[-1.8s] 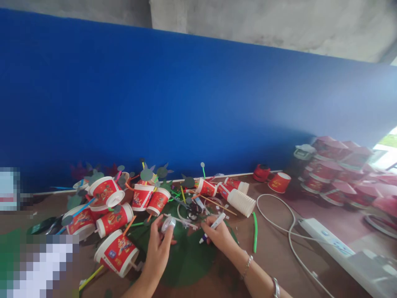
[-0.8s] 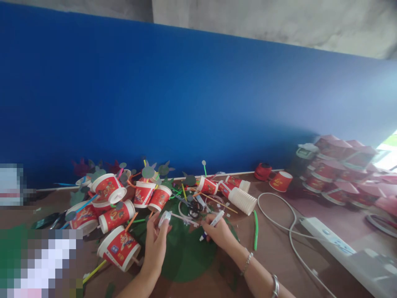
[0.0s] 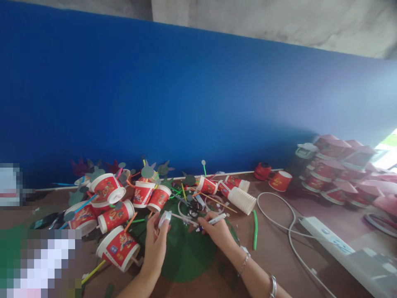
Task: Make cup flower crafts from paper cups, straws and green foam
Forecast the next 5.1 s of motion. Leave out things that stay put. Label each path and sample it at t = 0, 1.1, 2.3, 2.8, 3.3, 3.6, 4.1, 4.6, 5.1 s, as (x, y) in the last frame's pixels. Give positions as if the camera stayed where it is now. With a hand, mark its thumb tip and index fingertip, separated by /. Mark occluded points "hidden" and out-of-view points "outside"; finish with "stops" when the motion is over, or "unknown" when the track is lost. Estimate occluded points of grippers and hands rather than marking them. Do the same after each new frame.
right hand: (200, 219)/(205, 228) (204, 221)/(209, 228) (204, 222)/(212, 226) (203, 223)/(211, 227) (202, 219)/(208, 224) (202, 218)/(208, 225) (204, 219)/(210, 225) (207, 224)/(212, 226) (206, 220)/(213, 226)

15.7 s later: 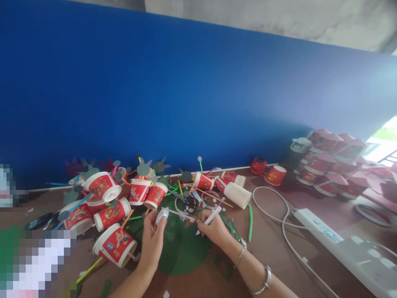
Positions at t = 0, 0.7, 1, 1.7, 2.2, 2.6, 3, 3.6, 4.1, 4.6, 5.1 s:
white marker with purple band: (209, 220) (208, 219) (208, 217) (208, 219) (211, 216) (211, 218) (209, 219) (210, 218) (212, 216) (206, 215) (213, 201)
left hand: (162, 216)/(157, 210) (162, 215)/(157, 210) (162, 215)/(157, 210) (162, 215)/(157, 210) (162, 215)/(157, 210) (160, 215)/(155, 210) (159, 213)/(155, 209) (158, 213)/(154, 209) (172, 223)/(163, 209) (168, 228)/(167, 209) (182, 238)/(188, 237)
right hand: (198, 223)/(205, 226) (197, 220)/(203, 224) (197, 218)/(203, 222) (199, 223)/(205, 225) (200, 217)/(207, 221) (198, 217)/(205, 221) (198, 221)/(204, 224) (196, 218)/(201, 221) (200, 210)/(205, 218) (198, 210)/(202, 218) (204, 194)/(202, 205)

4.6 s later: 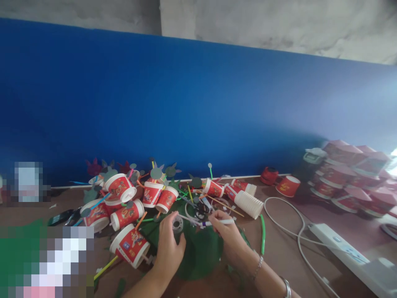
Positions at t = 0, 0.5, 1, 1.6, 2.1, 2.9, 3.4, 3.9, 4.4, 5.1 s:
white marker with purple band: (218, 223) (225, 209) (208, 209) (194, 204) (191, 220) (203, 239) (200, 244) (190, 214) stops
white marker with red end: (192, 222) (192, 222) (192, 222) (192, 222) (192, 222) (192, 222) (192, 222) (192, 222) (192, 222) (181, 223)
left hand: (180, 233)/(178, 213) (193, 244)/(199, 244) (194, 242)/(198, 245) (194, 242)/(197, 247) (188, 228)/(189, 237) (183, 231)/(184, 246) (184, 239)/(190, 243) (175, 224)/(181, 235) (178, 224)/(184, 233) (182, 229)/(178, 213)
right hand: (209, 216)/(213, 225) (217, 200)/(214, 211) (207, 215)/(203, 213) (202, 215)/(192, 212) (193, 236)/(186, 232) (209, 241)/(199, 238) (205, 238)/(201, 249) (194, 191)/(193, 194) (190, 190)/(187, 186) (188, 220)/(180, 215)

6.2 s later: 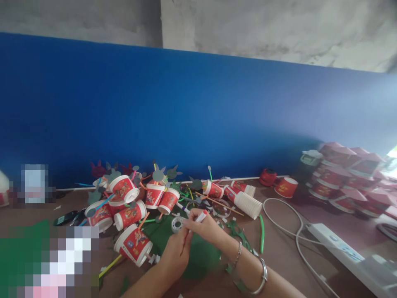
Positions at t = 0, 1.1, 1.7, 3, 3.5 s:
white marker with red end: (198, 220) (207, 222) (218, 227) (215, 230) (216, 230)
left hand: (191, 232)/(196, 231) (177, 218)/(182, 231) (182, 226)/(187, 225) stops
right hand: (184, 220)/(193, 225) (204, 210)/(199, 221) (205, 223)/(208, 232) (203, 228)/(209, 234) (205, 230)/(211, 235)

